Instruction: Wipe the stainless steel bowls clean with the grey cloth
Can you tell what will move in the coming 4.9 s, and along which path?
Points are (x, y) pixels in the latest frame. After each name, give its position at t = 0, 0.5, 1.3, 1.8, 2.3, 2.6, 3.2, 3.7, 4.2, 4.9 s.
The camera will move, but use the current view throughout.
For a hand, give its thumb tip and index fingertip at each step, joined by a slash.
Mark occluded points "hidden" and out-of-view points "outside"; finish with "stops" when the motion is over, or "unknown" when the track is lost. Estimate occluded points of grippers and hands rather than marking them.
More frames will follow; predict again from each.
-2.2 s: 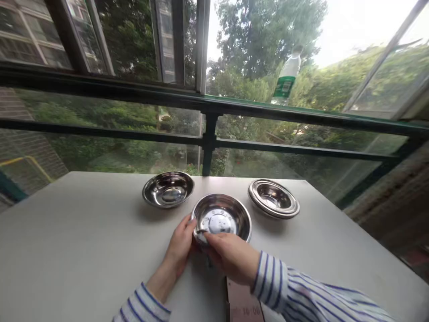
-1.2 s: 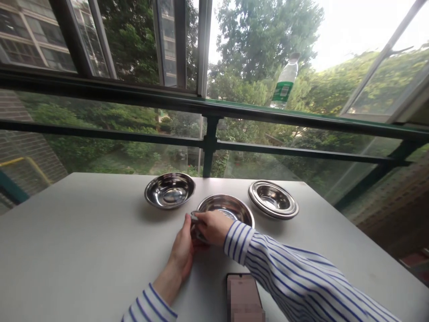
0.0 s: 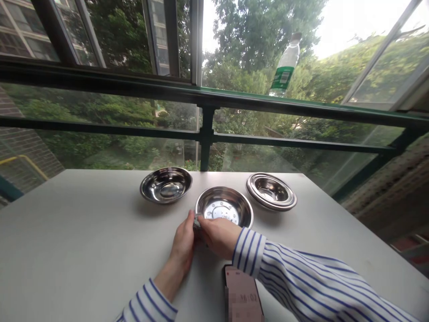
stainless steel bowl: (224, 210) (221, 209) (222, 220) (222, 223) (220, 222) (221, 224) (222, 223) (224, 223) (223, 216) (220, 214)
grey cloth: (197, 225) (195, 225) (240, 223) (236, 232) (200, 214) (201, 200) (241, 224) (214, 197) (195, 215) (226, 225)
left hand: (194, 211)/(203, 213) (195, 212)/(201, 212) (199, 219)/(202, 213) (200, 220)/(203, 214) (198, 219)/(201, 212) (200, 219)/(204, 214) (199, 219)/(202, 213) (200, 219)/(202, 212) (189, 208)/(200, 209) (198, 217)/(199, 211)
right hand: (201, 234)/(196, 224) (197, 228)/(194, 222) (244, 232)/(243, 233) (237, 242)/(239, 243) (202, 209)/(198, 206) (201, 205)/(195, 203) (244, 225)/(243, 227) (215, 192)/(211, 188) (198, 215)/(191, 217) (228, 226)/(217, 227)

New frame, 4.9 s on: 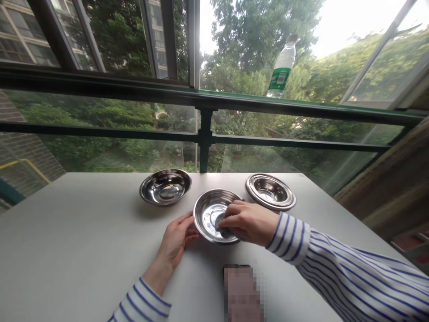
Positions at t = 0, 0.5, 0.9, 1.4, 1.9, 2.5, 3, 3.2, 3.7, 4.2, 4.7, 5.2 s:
stainless steel bowl: (220, 216) (222, 215) (222, 216) (222, 216) (222, 216) (224, 208) (227, 212) stops
grey cloth: (225, 226) (260, 234) (269, 245) (280, 265) stops
left hand: (197, 218)/(199, 212) (198, 218)/(201, 214) (199, 219)/(200, 214) (198, 219)/(200, 214) (198, 219)/(196, 209) (204, 218)/(200, 208) (195, 212)/(192, 209) (192, 202)/(190, 205) (236, 182)/(234, 186) (246, 182)/(242, 179) unknown
right hand: (227, 228)/(217, 228) (261, 229)/(251, 222) (271, 243)/(261, 236) (275, 252)/(265, 236) (249, 219)/(244, 225) (250, 212)/(244, 216) (264, 209)/(262, 216) (280, 199)/(278, 205) (292, 185)/(287, 185) (286, 191)/(279, 189) (285, 192)/(279, 190) (287, 191)/(285, 197)

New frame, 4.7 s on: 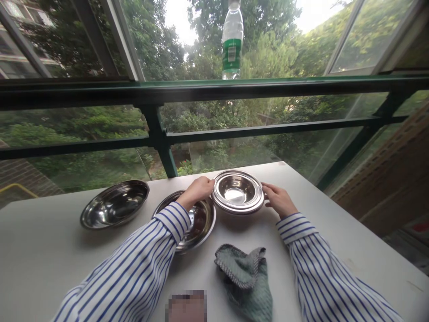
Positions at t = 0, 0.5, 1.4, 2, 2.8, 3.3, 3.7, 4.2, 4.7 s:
stack of nested steel bowls: (238, 191) (240, 190) (201, 183) (184, 198) (186, 214) (186, 215) stops
right hand: (261, 187)/(257, 184) (262, 187)/(262, 193) (235, 170)/(233, 179) (218, 183)/(219, 194) (219, 199)/(220, 208) (218, 201)/(221, 210) (218, 201)/(221, 210) (219, 200)/(221, 210) (220, 201)/(218, 208)

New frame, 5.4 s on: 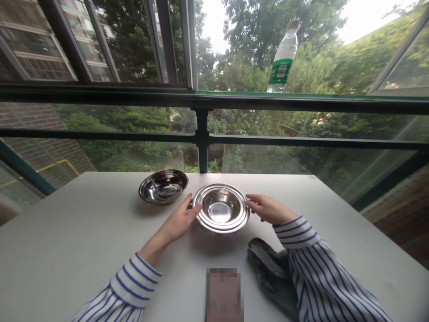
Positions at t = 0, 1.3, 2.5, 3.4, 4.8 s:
stack of nested steel bowls: (221, 207) (221, 208) (231, 201) (265, 190) (265, 193)
left hand: (200, 204)/(192, 194) (209, 217)/(192, 196) (208, 195)/(212, 199) (244, 188)/(248, 191) (191, 198)/(192, 204)
right hand: (246, 201)/(242, 206) (242, 219)/(244, 197) (257, 197)/(250, 199) (286, 189)/(279, 191) (261, 181)/(259, 187)

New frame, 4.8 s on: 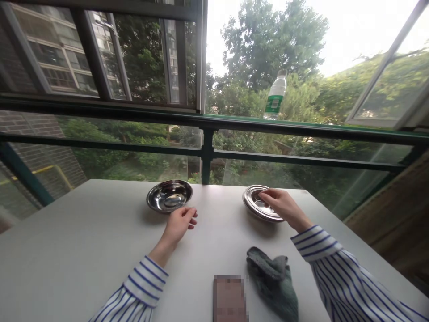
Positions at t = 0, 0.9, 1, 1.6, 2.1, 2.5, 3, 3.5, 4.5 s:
stainless steel bowl: (170, 196) (170, 196) (170, 196) (168, 197) (166, 196) (164, 195) (162, 194) (161, 195) (207, 227)
left hand: (196, 208)/(196, 213) (166, 216)/(166, 215) (167, 215)/(166, 215) (166, 214)/(166, 215) (165, 214)/(165, 215) (162, 216)/(163, 215) (159, 214)/(159, 214) (149, 211)/(150, 213) (189, 226)/(190, 217)
right hand: (260, 194)/(258, 199) (175, 210)/(178, 214) (173, 212)/(177, 216) (170, 215)/(175, 218) (170, 212)/(172, 214) (171, 203)/(175, 204) (172, 198)/(176, 200) (185, 192)/(184, 193) (230, 253)/(226, 254)

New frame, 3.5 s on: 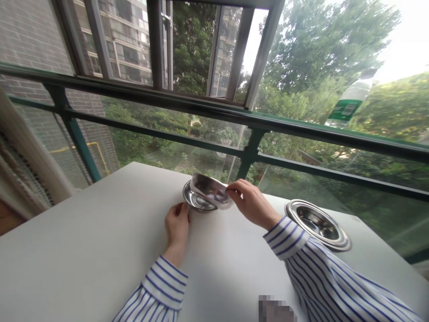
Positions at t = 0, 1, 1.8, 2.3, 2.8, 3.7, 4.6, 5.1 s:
grey cloth: outside outside (335, 313) (365, 256) (331, 221) (322, 220) (304, 223) (314, 215)
stainless steel bowl: (211, 191) (259, 237) (258, 238) (283, 243) stops
left hand: (187, 203)/(187, 205) (230, 229)/(227, 218) (227, 232)/(226, 223) (298, 252)/(280, 228) (273, 204)/(269, 199) (268, 212)/(266, 206) (260, 198)/(258, 201) (264, 214)/(263, 209)
right hand: (229, 191)/(227, 193) (275, 270)/(269, 270) outside/(306, 287) (316, 240)/(304, 228) (309, 201)/(300, 194) (294, 208)/(288, 208) (281, 216)/(272, 205) (294, 211)/(287, 203)

